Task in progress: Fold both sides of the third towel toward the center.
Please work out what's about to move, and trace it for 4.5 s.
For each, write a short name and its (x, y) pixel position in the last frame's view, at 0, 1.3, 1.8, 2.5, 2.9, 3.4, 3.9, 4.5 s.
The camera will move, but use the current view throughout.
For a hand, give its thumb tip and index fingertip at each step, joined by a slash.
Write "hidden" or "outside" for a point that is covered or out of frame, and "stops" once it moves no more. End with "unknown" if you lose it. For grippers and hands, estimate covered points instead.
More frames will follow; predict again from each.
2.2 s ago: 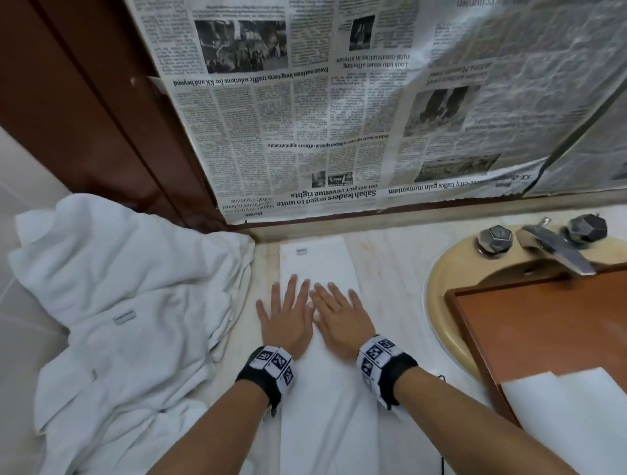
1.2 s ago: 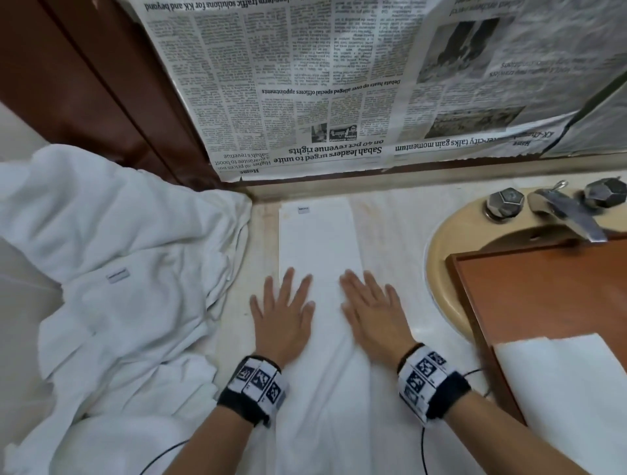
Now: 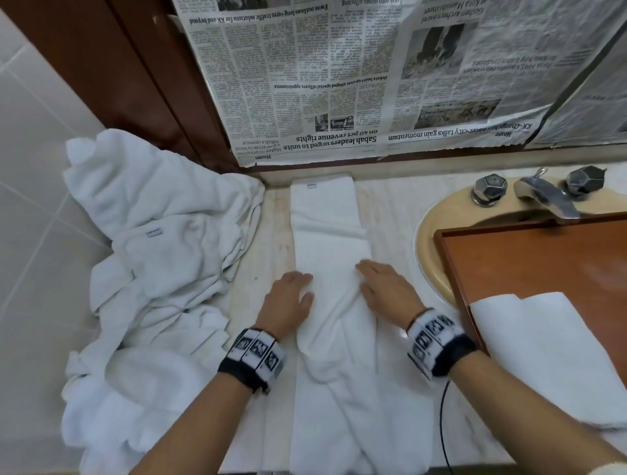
white towel with label: (335, 304) (333, 322) (336, 321) (332, 326) (331, 326) (330, 315) (337, 308) (343, 309)
left hand: (311, 293)/(309, 277) (295, 363)/(307, 360) (290, 360)/(304, 355) (300, 371)/(298, 340) (308, 366)/(306, 334) (315, 330)/(299, 298) (314, 277)/(300, 255) (327, 339)/(320, 308)
right hand: (362, 284)/(358, 264) (305, 470)/(313, 462) outside/(299, 468) (369, 371)/(376, 337) (348, 366)/(355, 332) (334, 341)/(340, 306) (346, 271)/(345, 250) (360, 347)/(357, 316)

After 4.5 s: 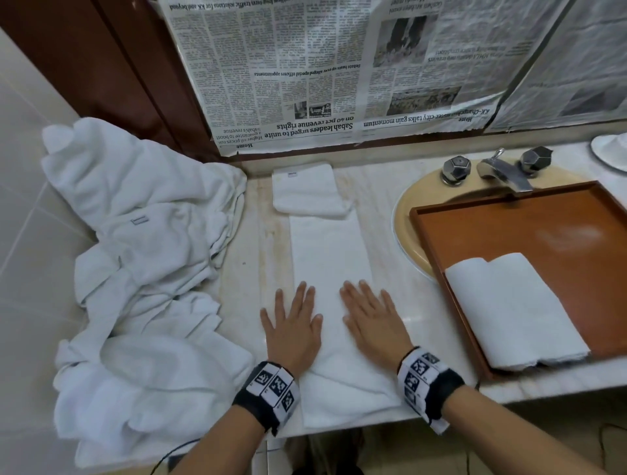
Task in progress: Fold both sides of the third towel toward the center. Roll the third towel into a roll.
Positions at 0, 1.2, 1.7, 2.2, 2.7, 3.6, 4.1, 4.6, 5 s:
white towel with label: (331, 284) (337, 303) (338, 307) (341, 310) (338, 305) (341, 296) (330, 277) (328, 282) (331, 283)
left hand: (317, 312)/(309, 285) (317, 377)/(317, 369) (314, 397)/(317, 397) (299, 417)/(315, 427) (325, 395)/(321, 360) (336, 352)/(327, 317) (322, 292)/(308, 269) (321, 391)/(322, 365) (346, 395)/(331, 369)
right hand: (349, 316)/(345, 290) (383, 409)/(393, 408) (391, 426)/(388, 413) (394, 439)/(391, 438) (361, 400)/(363, 361) (360, 341)/(354, 307) (344, 287)/(338, 263) (364, 401)/(361, 373) (372, 387)/(369, 371)

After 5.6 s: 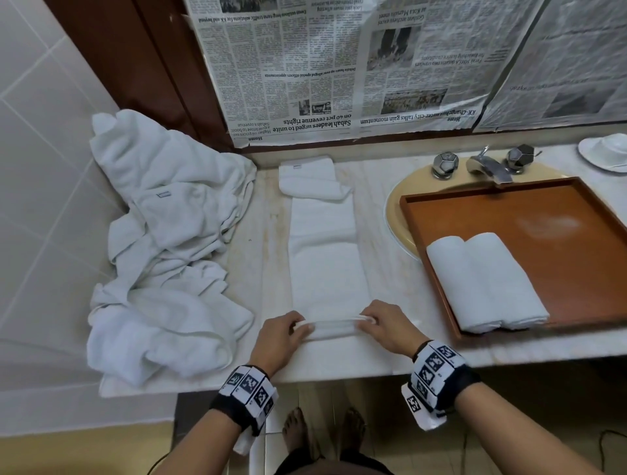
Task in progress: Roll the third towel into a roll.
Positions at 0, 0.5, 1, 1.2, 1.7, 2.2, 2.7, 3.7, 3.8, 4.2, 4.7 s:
white towel with label: (326, 255) (326, 253) (331, 254) (331, 255) (331, 252) (329, 252) (327, 255) (323, 262) (324, 263) stops
left hand: (311, 324)/(305, 328) (316, 338)/(318, 327) (312, 318)/(312, 313) (310, 316)/(305, 310) (320, 323)/(315, 313) (305, 304)/(299, 297) (317, 317)/(312, 310) (324, 327)/(310, 301) (324, 327)/(309, 312) (316, 305)/(298, 315) (316, 333)/(307, 305)
right hand: (359, 321)/(364, 326) (367, 342)/(365, 329) (361, 315)/(362, 313) (360, 318)/(361, 317) (360, 315)/(361, 313) (360, 314)/(355, 303) (358, 311)/(355, 303) (355, 312)/(351, 300) (355, 308)/(355, 301) (348, 315)/(354, 305) (343, 316)/(350, 305)

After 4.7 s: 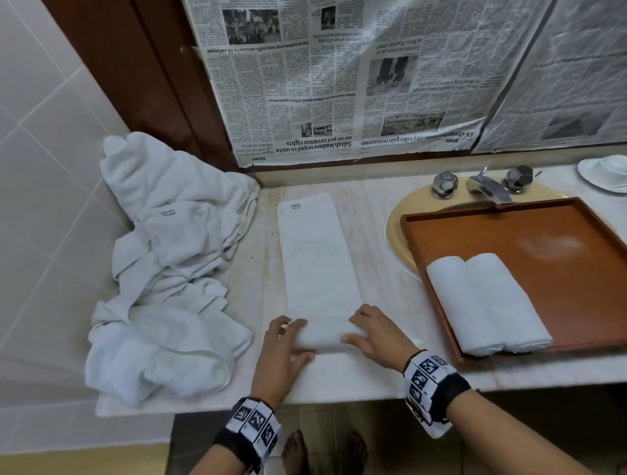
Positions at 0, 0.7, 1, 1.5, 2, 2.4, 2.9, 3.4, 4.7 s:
white towel with label: (321, 286) (319, 288) (324, 296) (324, 300) (325, 306) (323, 304) (325, 316) (330, 315) (323, 312)
left hand: (315, 354)/(307, 324) (302, 310)/(287, 334) (317, 335)/(306, 315) (314, 330)/(304, 306) (318, 336)/(307, 321) (316, 325)/(293, 301) (322, 348)/(311, 311) (325, 349)/(304, 312) (325, 331)/(310, 305)
right hand: (342, 337)/(349, 325) (342, 330)/(344, 309) (336, 320)/(344, 322) (343, 333)/(347, 314) (347, 313)/(353, 319) (344, 313)/(347, 306) (331, 353)/(338, 319) (335, 321)/(345, 322) (337, 322)/(344, 301)

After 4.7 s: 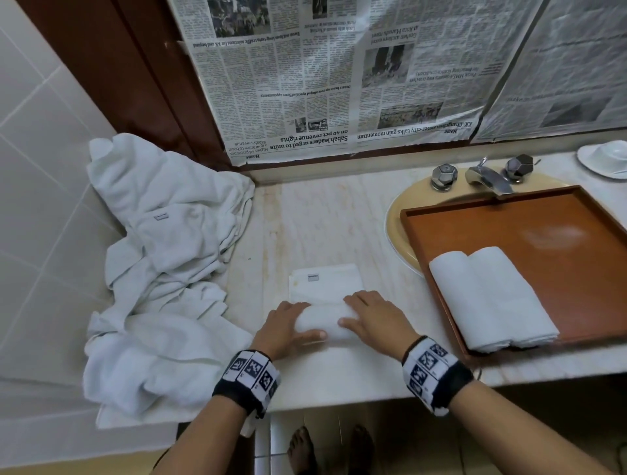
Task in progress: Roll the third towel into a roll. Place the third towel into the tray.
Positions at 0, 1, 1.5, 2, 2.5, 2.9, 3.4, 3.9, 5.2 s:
white towel with label: (325, 313) (333, 319) (328, 313) (339, 337) (382, 344) (480, 299) (544, 281) (524, 296) (542, 276)
left hand: (329, 333)/(312, 306) (336, 347)/(323, 303) (331, 321)/(320, 293) (340, 349)/(321, 326) (375, 340)/(381, 317) (485, 281)/(491, 269) (573, 256)/(565, 244) (563, 271)/(546, 259) (301, 299)/(292, 265)
right hand: (340, 323)/(347, 300) (342, 333)/(341, 310) (334, 327)/(344, 292) (347, 357)/(361, 331) (394, 356)/(407, 334) (516, 319)/(528, 298) (600, 288)/(600, 280) (578, 300)/(570, 304) (358, 294)/(374, 266)

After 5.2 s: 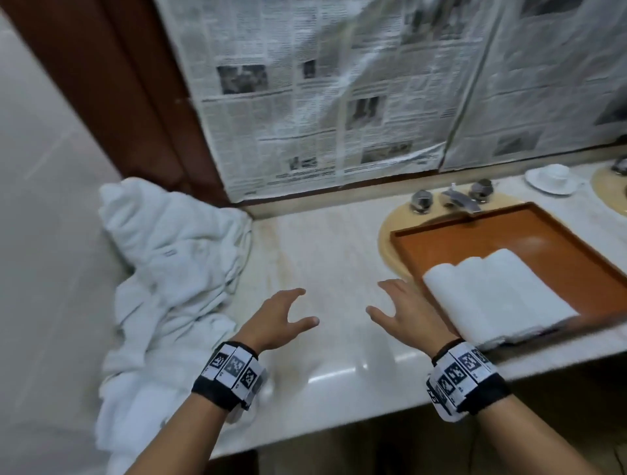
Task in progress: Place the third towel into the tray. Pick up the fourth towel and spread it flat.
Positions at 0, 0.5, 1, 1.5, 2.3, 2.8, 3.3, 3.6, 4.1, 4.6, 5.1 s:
white hand towel: (157, 397) (157, 397) (136, 418) outside outside outside outside outside outside outside outside
left hand: (317, 317)/(304, 287) (223, 370)/(209, 336) (195, 374)/(197, 361) (242, 350)/(235, 352) (288, 396)/(283, 400) (323, 394)/(324, 407) (343, 417)/(334, 397) (306, 405)/(308, 413) (353, 408)/(341, 384) (353, 393)/(352, 398) (356, 393)/(355, 396)
right hand: (369, 306)/(379, 281) (245, 356)/(252, 323) (235, 362)/(239, 362) (306, 310)/(313, 314) (408, 349)/(416, 364) (373, 375)/(374, 378) (341, 403)/(346, 401) (374, 389)/(378, 390) (351, 387)/(366, 400) (341, 399)/(377, 404) (347, 403)/(393, 405)

